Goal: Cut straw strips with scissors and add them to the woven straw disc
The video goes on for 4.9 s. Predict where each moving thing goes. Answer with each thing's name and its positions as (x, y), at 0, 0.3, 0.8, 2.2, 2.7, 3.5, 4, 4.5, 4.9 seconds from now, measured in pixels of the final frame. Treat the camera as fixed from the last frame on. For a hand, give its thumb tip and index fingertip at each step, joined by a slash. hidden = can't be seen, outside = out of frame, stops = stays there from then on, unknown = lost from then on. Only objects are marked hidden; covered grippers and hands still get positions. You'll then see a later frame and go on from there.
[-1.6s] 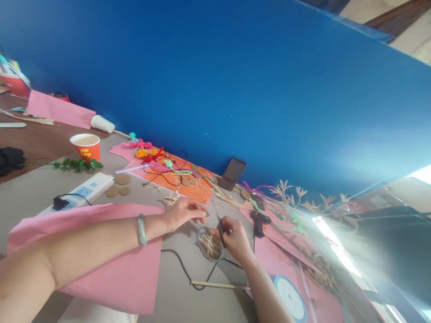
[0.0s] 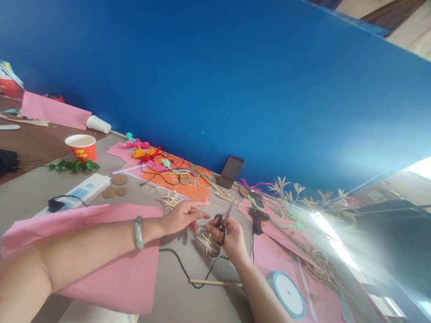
black-handled scissors: (224, 221) (225, 221) (224, 221) (213, 224) (214, 224) (226, 219) (222, 221) (217, 231) (218, 229)
short straw strip: (206, 223) (206, 221) (205, 220) (201, 209) (201, 209) (201, 213) (205, 223) hidden hidden
left hand: (206, 213)/(209, 204) (208, 221)/(208, 208) (206, 213)/(204, 216) (200, 210)/(200, 212) (200, 211)/(201, 214) (202, 209)/(201, 213) (205, 218)/(204, 220) (186, 200)/(191, 201) (187, 208)/(187, 209)
right hand: (209, 225)/(213, 225) (211, 222)/(215, 224) (211, 223)/(215, 226) (212, 232)/(222, 237) (213, 231)/(224, 238) (214, 224)/(221, 230) (210, 228)/(213, 229) (218, 241)/(222, 242) (216, 236)/(223, 239)

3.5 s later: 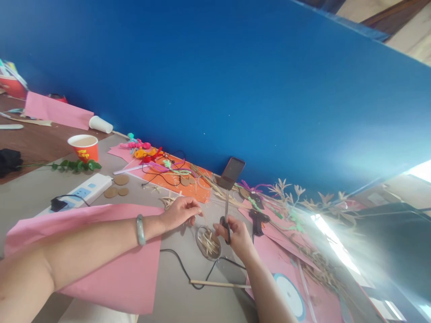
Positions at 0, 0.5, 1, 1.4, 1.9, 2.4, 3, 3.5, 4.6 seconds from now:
black-handled scissors: (226, 220) (222, 222) (218, 232) (218, 230) (222, 223) (221, 222) (220, 220) (221, 221) (226, 224)
short straw strip: (202, 214) (206, 223) hidden hidden hidden hidden hidden hidden hidden
short straw strip: hidden hidden hidden hidden hidden (195, 210) (196, 212) (205, 221) (207, 222)
left hand: (202, 210)/(201, 214) (206, 218)/(204, 221) (186, 201)/(192, 202) (188, 208)/(187, 210) (189, 208)/(189, 212) (191, 209)/(192, 211) (192, 210)/(194, 212) (201, 219)/(202, 220) (206, 218)/(205, 219)
right hand: (214, 225)/(222, 231) (210, 228)/(214, 229) (219, 241)/(222, 243) (216, 236)/(223, 240) (217, 227)/(221, 231) (214, 226)/(217, 230) (210, 224)/(212, 225) (209, 223)/(210, 222) (211, 223)/(214, 225)

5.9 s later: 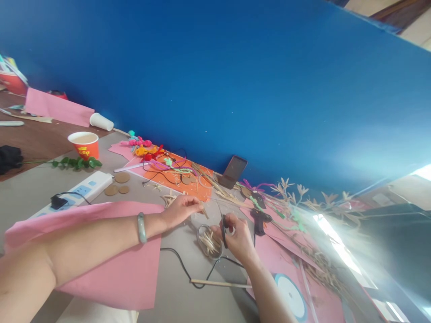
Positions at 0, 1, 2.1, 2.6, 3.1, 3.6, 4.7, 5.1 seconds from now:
black-handled scissors: (222, 222) (214, 225) (216, 223) stops

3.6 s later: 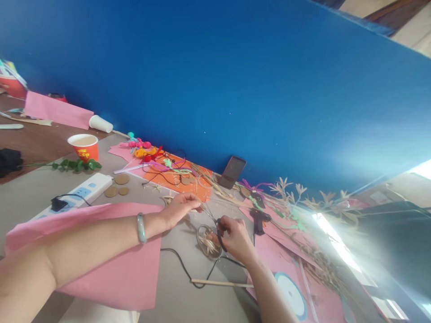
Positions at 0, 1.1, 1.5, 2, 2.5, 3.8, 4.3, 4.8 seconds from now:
right hand: (214, 232)/(222, 234) (214, 230)/(224, 236) (214, 228)/(225, 236) (216, 221)/(228, 232) (215, 222)/(227, 232) (212, 226)/(221, 232) (211, 226)/(221, 233) (209, 229)/(220, 235)

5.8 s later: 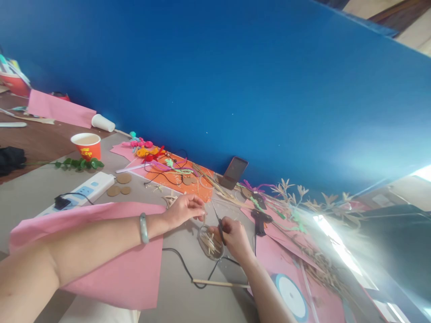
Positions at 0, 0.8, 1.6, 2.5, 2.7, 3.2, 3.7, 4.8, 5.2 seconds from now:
black-handled scissors: (219, 222) (216, 223) (216, 223) (215, 225) (215, 225) (221, 220) (226, 219) (229, 222) (226, 228)
left hand: (206, 212)/(202, 206) (204, 202)/(196, 200) (204, 205)/(196, 203) (203, 211)/(196, 203) (203, 212)/(196, 203) (204, 206)/(200, 204) (203, 207)/(208, 202) (206, 213)/(212, 204) (193, 193)/(195, 190)
right hand: (213, 225)/(224, 235) (212, 228)/(220, 234) (212, 229)/(221, 234) (213, 231)/(222, 237) (213, 231)/(224, 237) (217, 224)/(229, 235) (217, 220)/(231, 230) (218, 224)/(221, 225) (221, 234)/(228, 238)

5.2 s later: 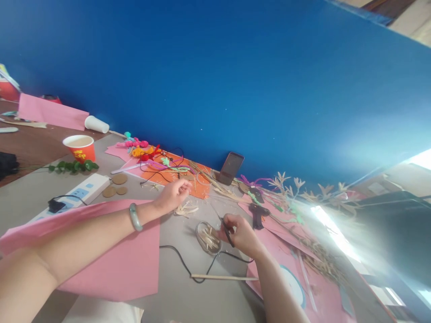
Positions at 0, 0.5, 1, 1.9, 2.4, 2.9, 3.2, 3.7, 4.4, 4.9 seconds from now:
black-handled scissors: (223, 223) (226, 211) (223, 210) (220, 217) (235, 211) (226, 213) (221, 216) (214, 220) stops
short straw strip: hidden hidden hidden (203, 219) (205, 210) (205, 212) (204, 213) (203, 209) stops
left hand: (189, 191)/(192, 187) (193, 210)/(191, 211) (191, 210)/(190, 212) (201, 218)/(197, 220) (200, 214)/(199, 211) (201, 208)/(199, 211) stops
right hand: (218, 229)/(226, 233) (221, 214)/(230, 221) (220, 214)/(227, 220) (212, 218)/(213, 219) (218, 212)/(223, 213) (211, 217)/(215, 217) (209, 219)/(212, 222) (211, 227)/(222, 231) stops

